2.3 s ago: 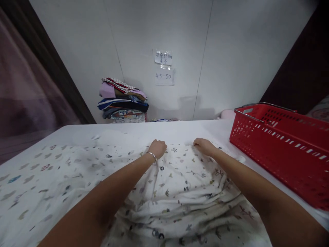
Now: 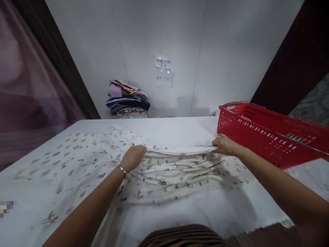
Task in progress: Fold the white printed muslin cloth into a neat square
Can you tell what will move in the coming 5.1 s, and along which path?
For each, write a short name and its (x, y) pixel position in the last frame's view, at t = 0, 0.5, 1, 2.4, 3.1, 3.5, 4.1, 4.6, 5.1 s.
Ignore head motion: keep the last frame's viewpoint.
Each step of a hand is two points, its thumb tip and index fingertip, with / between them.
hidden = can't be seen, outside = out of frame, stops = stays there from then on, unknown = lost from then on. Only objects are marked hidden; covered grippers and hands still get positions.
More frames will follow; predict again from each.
white printed muslin cloth: (157, 173) (158, 175) (154, 166) (156, 166) (154, 172) (160, 178) (158, 175) (158, 173) (159, 171)
left hand: (146, 151)/(147, 153) (160, 156)/(162, 152) (206, 146)/(205, 148) (208, 151)/(212, 146) (180, 160)/(180, 158) (170, 159)/(171, 159) (167, 146)/(165, 150) (172, 145)/(169, 146) (172, 149)/(170, 150)
right hand: (213, 152)/(215, 150) (221, 157)/(218, 156) (223, 158)/(217, 156) (220, 147)/(218, 146) (226, 137)/(226, 138) (228, 133)/(228, 135) (227, 135)/(227, 136) (231, 127)/(231, 129) (230, 124)/(229, 128)

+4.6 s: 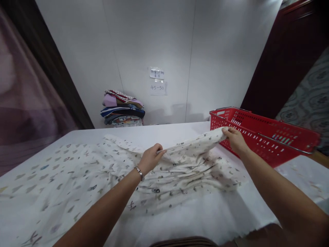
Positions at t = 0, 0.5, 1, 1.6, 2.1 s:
left hand: (165, 151)/(162, 152) (165, 154)/(163, 155) (171, 151)/(171, 153) (182, 152)/(182, 149) (152, 157)/(156, 156)
right hand: (220, 130)/(221, 132) (219, 128)/(219, 132) (214, 134)/(215, 135) (187, 155)/(190, 158) (198, 162)/(202, 165)

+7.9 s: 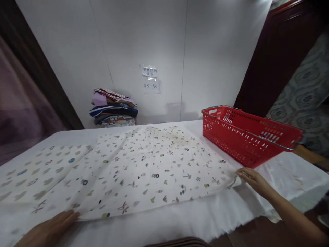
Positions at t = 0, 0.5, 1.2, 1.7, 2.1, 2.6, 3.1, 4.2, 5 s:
white printed muslin cloth: (147, 168) (147, 169) (148, 167) (148, 168) (148, 167) (148, 166) (148, 166) (151, 163) (150, 159)
right hand: (237, 174)/(235, 175) (244, 188)/(241, 187) (207, 151)/(208, 149) (182, 155)/(181, 157) (188, 146)/(193, 150) (182, 146)/(181, 146) (178, 144)/(177, 145) (196, 131)/(194, 131) (221, 141)/(222, 136)

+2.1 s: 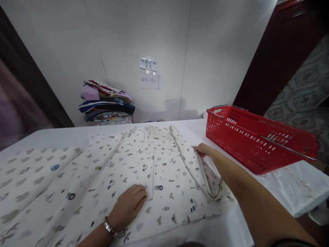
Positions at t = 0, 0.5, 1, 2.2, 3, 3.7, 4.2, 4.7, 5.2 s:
white printed muslin cloth: (148, 173) (148, 173) (149, 172) (152, 168) (151, 164) stops
right hand: (191, 147)/(196, 152) (185, 149)/(185, 149) (181, 146)/(180, 147) (199, 132)/(197, 131) (226, 143)/(227, 138) (207, 152)/(211, 151) (212, 150)/(212, 152) (212, 153)/(213, 152) (211, 152)/(215, 152)

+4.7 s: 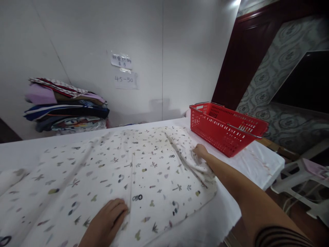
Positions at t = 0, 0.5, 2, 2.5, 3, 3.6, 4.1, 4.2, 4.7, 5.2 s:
right hand: (194, 151)/(195, 150) (193, 150)/(197, 150) (192, 133)/(191, 132) (177, 137)/(179, 134) (213, 156)/(212, 153) (215, 166)/(217, 167) (206, 165)/(202, 162) (206, 166)/(202, 164) (203, 165)/(202, 159) (193, 178)/(182, 170)

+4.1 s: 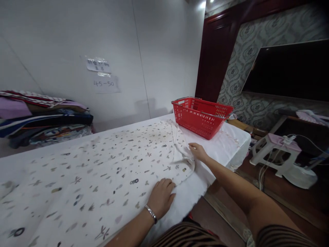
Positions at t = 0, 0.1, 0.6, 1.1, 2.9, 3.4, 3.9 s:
white printed muslin cloth: (118, 166) (118, 167) (118, 168) (117, 170) (122, 167) (125, 166) (125, 164)
left hand: (173, 194)/(176, 188) (173, 194)/(176, 188) (173, 195)/(176, 189) (175, 195)/(176, 189) (169, 190)/(172, 192) (151, 158)/(150, 155) (143, 155)/(141, 152)
right hand: (189, 148)/(185, 146) (189, 148)/(186, 148) (187, 149)/(186, 144) (179, 160)/(169, 155) unknown

